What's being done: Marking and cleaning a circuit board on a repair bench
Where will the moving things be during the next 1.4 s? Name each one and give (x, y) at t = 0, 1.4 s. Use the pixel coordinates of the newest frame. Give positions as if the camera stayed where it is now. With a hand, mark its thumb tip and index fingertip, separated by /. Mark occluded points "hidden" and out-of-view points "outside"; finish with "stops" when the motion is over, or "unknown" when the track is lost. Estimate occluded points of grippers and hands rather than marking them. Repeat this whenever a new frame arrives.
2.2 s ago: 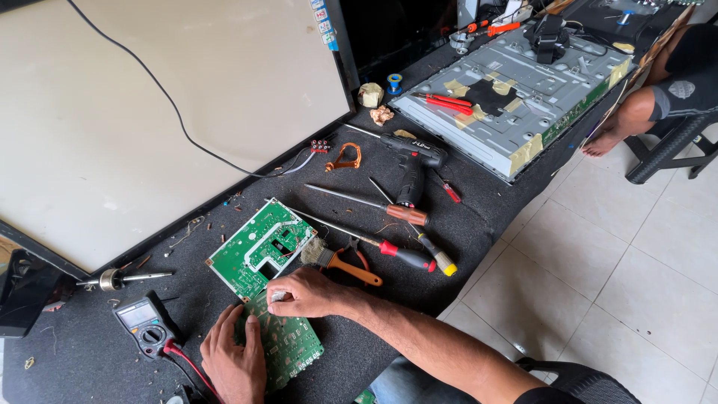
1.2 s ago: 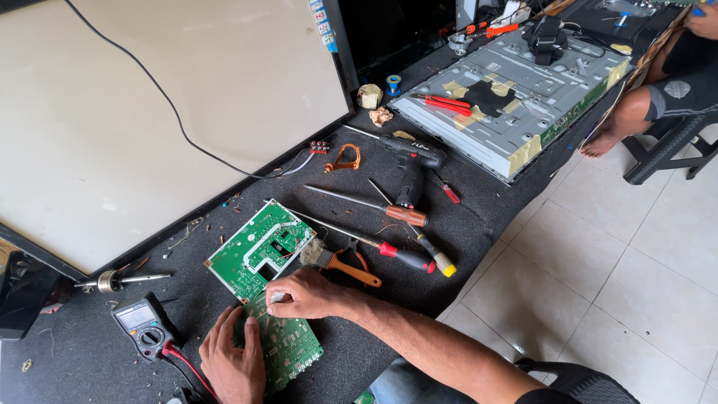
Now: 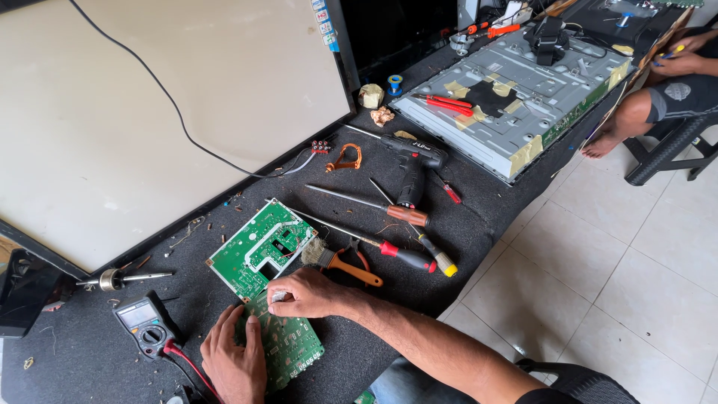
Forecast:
left hand: (252, 320)/(242, 307) (268, 324)/(252, 311)

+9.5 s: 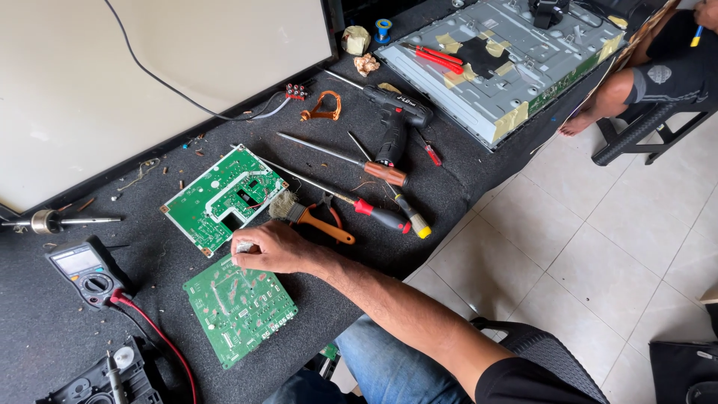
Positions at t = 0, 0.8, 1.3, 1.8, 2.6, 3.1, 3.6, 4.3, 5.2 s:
small white cleaning wad: (245, 246) (247, 249) (250, 250) (252, 247) (246, 262) (247, 267) (249, 264) (255, 263) (256, 265)
right hand: (233, 259)/(238, 257) (233, 262)/(238, 261) (236, 264)/(241, 264) (238, 260)/(244, 260) (232, 276)/(241, 273) (235, 280)/(241, 279) (241, 276)/(246, 277) (247, 274)/(251, 275) (252, 277)/(254, 280)

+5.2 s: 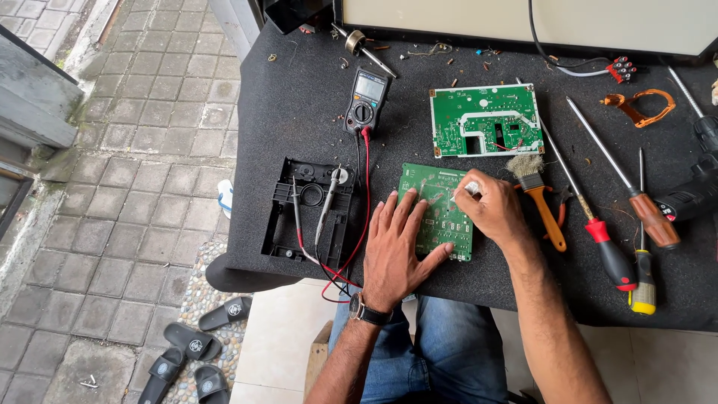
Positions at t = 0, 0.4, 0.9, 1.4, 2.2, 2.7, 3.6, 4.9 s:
small white cleaning wad: (472, 187) (470, 189) (470, 187) (470, 184) (467, 190) (463, 189) (460, 190) (457, 190)

